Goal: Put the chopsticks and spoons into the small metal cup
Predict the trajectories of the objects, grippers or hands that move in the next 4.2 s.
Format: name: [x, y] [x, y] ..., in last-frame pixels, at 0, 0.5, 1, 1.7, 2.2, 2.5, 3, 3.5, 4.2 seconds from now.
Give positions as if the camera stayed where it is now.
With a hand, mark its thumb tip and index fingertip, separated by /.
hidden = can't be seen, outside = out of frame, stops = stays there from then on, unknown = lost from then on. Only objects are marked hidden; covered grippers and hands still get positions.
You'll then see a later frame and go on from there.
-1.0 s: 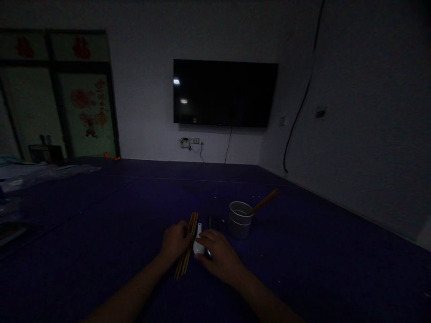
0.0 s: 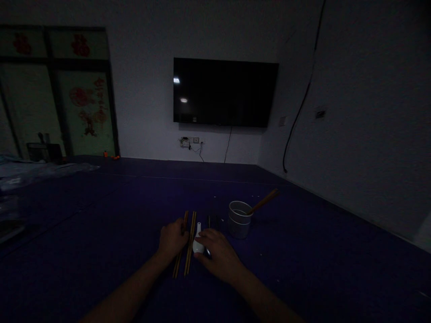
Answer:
left hand: [185, 231]/[185, 229] [185, 231]/[180, 237] stops

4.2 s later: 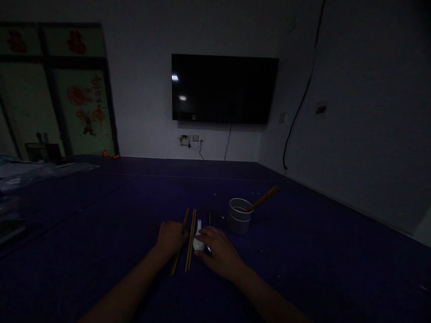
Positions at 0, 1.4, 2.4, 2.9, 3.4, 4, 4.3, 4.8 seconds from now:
darker pair of wooden chopsticks: [181, 241] [180, 242] [179, 242] [181, 237] [211, 229] [214, 231] [215, 231] [216, 228]
left hand: [186, 230]/[180, 235] [184, 229]/[180, 235] [184, 231]/[180, 236] [185, 225]/[182, 232] [204, 237]/[202, 241] [207, 241]/[203, 246] [205, 244]/[202, 247] [203, 240]/[201, 243]
right hand: [197, 255]/[193, 240] [197, 254]/[192, 240] [197, 254]/[193, 239] [198, 249]/[193, 236] [209, 233]/[203, 224] [213, 228]/[207, 235] [219, 227]/[209, 229] [210, 229]/[207, 231]

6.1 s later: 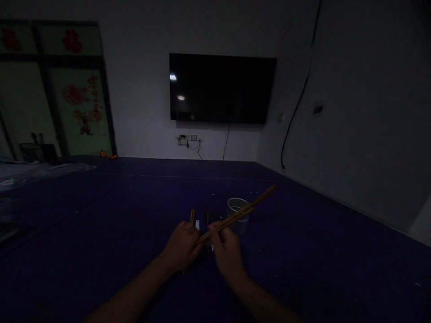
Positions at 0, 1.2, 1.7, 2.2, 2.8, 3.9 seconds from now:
darker pair of wooden chopsticks: [226, 223] [262, 200] [254, 200] [253, 200] [250, 199] [242, 198]
left hand: [204, 240]/[199, 245] [201, 233]/[199, 233] [201, 234]/[200, 233] [201, 234]/[200, 233] stops
right hand: [211, 227]/[207, 231] [253, 201]/[251, 204] [248, 203]/[250, 203] [248, 201]/[257, 202] [251, 203]/[254, 204] [251, 200]/[251, 217]

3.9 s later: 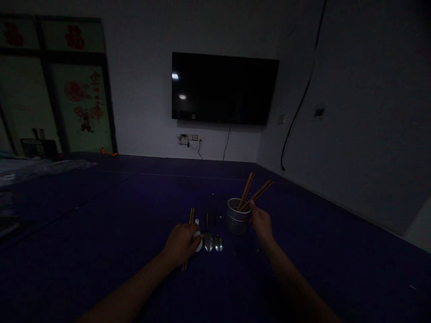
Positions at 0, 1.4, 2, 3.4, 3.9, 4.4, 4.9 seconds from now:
left hand: [201, 236]/[199, 235] [193, 230]/[191, 235] [191, 231]/[188, 237] [186, 228]/[184, 231] [188, 228]/[179, 232] stops
right hand: [251, 201]/[250, 217] [247, 204]/[239, 210] [268, 207]/[264, 202] [201, 239]/[201, 247] [200, 241]/[202, 248] stops

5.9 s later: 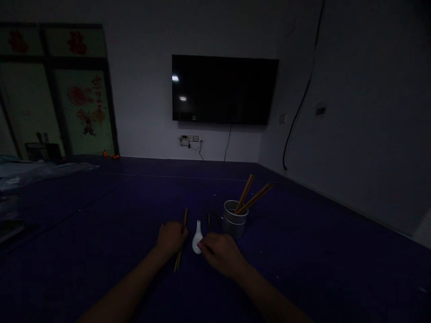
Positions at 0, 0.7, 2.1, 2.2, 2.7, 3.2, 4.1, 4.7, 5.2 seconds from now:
lighter pair of wooden chopsticks: [182, 240] [181, 240] [181, 239] [181, 239] [180, 239] [185, 226] [214, 228] [274, 200] [260, 201]
left hand: [185, 229]/[181, 235] [185, 229]/[181, 235] [185, 231]/[181, 236] [185, 230]/[181, 236] [184, 231]/[181, 236] [190, 215]/[187, 226] [200, 218]/[203, 235] [189, 214]/[188, 230] [190, 215]/[188, 232]
right hand: [200, 245]/[201, 251] [200, 247]/[201, 252] [200, 247]/[200, 252] [199, 247]/[200, 253] [200, 247]/[201, 253] [201, 239]/[198, 243] [222, 212]/[220, 222] [276, 196]/[270, 202] [259, 197]/[258, 206]

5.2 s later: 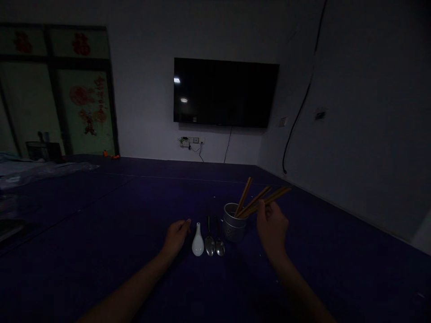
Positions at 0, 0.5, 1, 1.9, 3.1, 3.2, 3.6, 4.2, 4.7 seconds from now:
lighter pair of wooden chopsticks: [261, 204] [253, 207] [252, 207] [248, 205] stops
white ceramic soup spoon: [198, 242] [198, 242] [198, 242] [201, 242] [200, 239] [200, 239] [200, 238] [197, 234] [193, 232]
left hand: [190, 217]/[188, 234] [191, 219]/[189, 235] [192, 219]/[190, 234] [203, 240]/[199, 237] [206, 247]/[202, 236] [205, 246]/[202, 239] [204, 247]/[202, 238] [200, 241]/[200, 231] [194, 236]/[198, 226]
right hand: [260, 200]/[258, 209] [250, 204]/[250, 212] [249, 208]/[245, 214] [251, 207]/[244, 220] [209, 238]/[202, 236] [205, 241]/[198, 240] [207, 238]/[201, 241] stops

